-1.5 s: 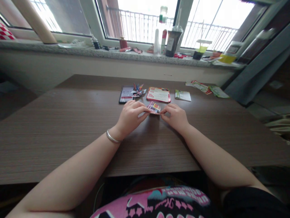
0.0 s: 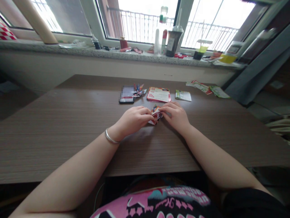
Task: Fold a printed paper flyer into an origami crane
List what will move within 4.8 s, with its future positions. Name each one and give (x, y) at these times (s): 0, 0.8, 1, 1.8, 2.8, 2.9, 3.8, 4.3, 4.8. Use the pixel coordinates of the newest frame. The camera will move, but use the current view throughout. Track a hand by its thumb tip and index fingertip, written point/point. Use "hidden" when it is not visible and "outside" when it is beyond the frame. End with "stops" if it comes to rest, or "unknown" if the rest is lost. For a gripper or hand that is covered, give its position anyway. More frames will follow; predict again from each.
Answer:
printed paper flyer with red border: (155, 115) (152, 114) (151, 114) stops
left hand: (152, 120)/(155, 122) (148, 117)/(149, 120) (149, 119)/(146, 123) (152, 125)/(153, 125) (152, 127)/(156, 127) (152, 127)/(157, 126) (152, 129)/(157, 124) (152, 129)/(155, 117) (152, 128)/(147, 113)
right hand: (161, 112)/(158, 111) (158, 122)/(157, 123) (158, 122)/(156, 124) (159, 118)/(157, 118) (161, 113)/(160, 114) (161, 113)/(160, 113) (161, 113)/(161, 113) (161, 113)/(162, 112) (161, 112)/(164, 114)

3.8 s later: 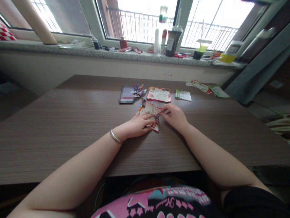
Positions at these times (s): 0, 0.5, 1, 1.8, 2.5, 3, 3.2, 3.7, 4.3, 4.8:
left hand: (152, 129)/(157, 123) (152, 128)/(156, 117) (152, 127)/(147, 113) (154, 133)/(147, 102) (154, 130)/(154, 101) (155, 124)/(155, 102) (152, 122)/(157, 108) (154, 116)/(151, 111) (154, 115)/(154, 113) (155, 115)/(154, 113)
right hand: (161, 113)/(161, 112) (161, 113)/(163, 112) (162, 112)/(164, 113) (163, 110)/(165, 110) (160, 112)/(160, 111) (159, 115)/(158, 114) (158, 116)/(156, 116) (159, 117)/(156, 111) (157, 115)/(156, 115) (157, 115)/(156, 115)

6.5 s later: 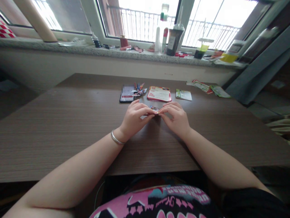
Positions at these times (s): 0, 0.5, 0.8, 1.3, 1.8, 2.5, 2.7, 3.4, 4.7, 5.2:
left hand: (154, 114)/(154, 114) (153, 114)/(152, 115) (153, 114)/(151, 117) (154, 115)/(153, 118) (153, 116)/(153, 120) (154, 118)/(153, 121) (154, 118)/(153, 120) (148, 109)/(148, 105) (145, 110)/(148, 107) (150, 116)/(152, 117)
right hand: (160, 113)/(159, 114) (159, 114)/(158, 114) (159, 115)/(157, 116) (158, 116)/(157, 117) (158, 115)/(157, 117) (158, 115)/(157, 117) (158, 116)/(157, 117) (160, 114)/(160, 115) (161, 112)/(158, 108) (161, 114)/(159, 115)

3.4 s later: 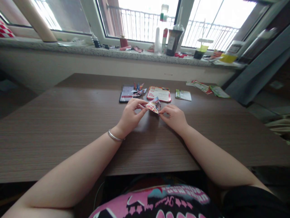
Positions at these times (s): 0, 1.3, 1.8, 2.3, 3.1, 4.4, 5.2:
printed paper flyer with red border: (153, 106) (152, 107) (153, 107) (152, 109) (150, 112) (149, 115) (150, 115)
left hand: (148, 109)/(148, 105) (145, 110)/(147, 107) (150, 116)/(151, 117) (149, 118)/(152, 116) (148, 123)/(151, 124) (150, 127)/(157, 124) (152, 128)/(156, 122)
right hand: (160, 113)/(160, 115) (161, 112)/(157, 108) (160, 114)/(159, 114) (159, 121)/(157, 121) (161, 119)/(158, 120) (161, 114)/(159, 114) (161, 116)/(159, 115)

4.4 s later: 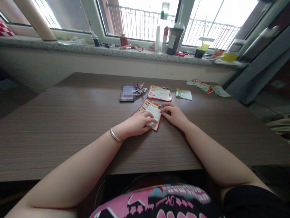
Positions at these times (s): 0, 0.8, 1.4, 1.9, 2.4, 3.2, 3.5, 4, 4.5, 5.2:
left hand: (151, 126)/(158, 124) (153, 127)/(157, 121) (154, 127)/(158, 121) (154, 128)/(159, 123) (154, 129)/(160, 122) (154, 128)/(161, 122) (154, 128)/(160, 121) (155, 128)/(158, 119) (154, 129)/(154, 116) (154, 131)/(150, 104)
right hand: (161, 113)/(160, 113) (162, 115)/(160, 114) (160, 113)/(158, 113) (162, 110)/(159, 109) (161, 109)/(160, 109) (161, 108)/(164, 109) (161, 108)/(165, 110) (161, 113)/(165, 112) (162, 115)/(165, 113) (162, 110)/(166, 109)

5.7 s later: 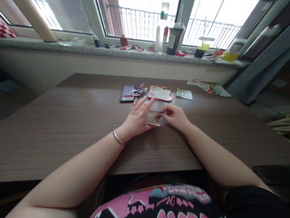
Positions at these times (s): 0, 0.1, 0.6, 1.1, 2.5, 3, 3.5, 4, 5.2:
printed paper flyer with red border: (152, 117) (152, 117) (151, 113) (150, 113) (154, 111) (154, 111) (155, 110) (155, 111) (152, 114)
left hand: (157, 126)/(154, 100) (156, 126)/(155, 100) (155, 117)/(154, 112) (156, 116)/(154, 113) (154, 111)/(154, 108) (155, 113)/(160, 109) (155, 114)/(157, 109) (155, 114)/(156, 114) (157, 114)/(157, 113)

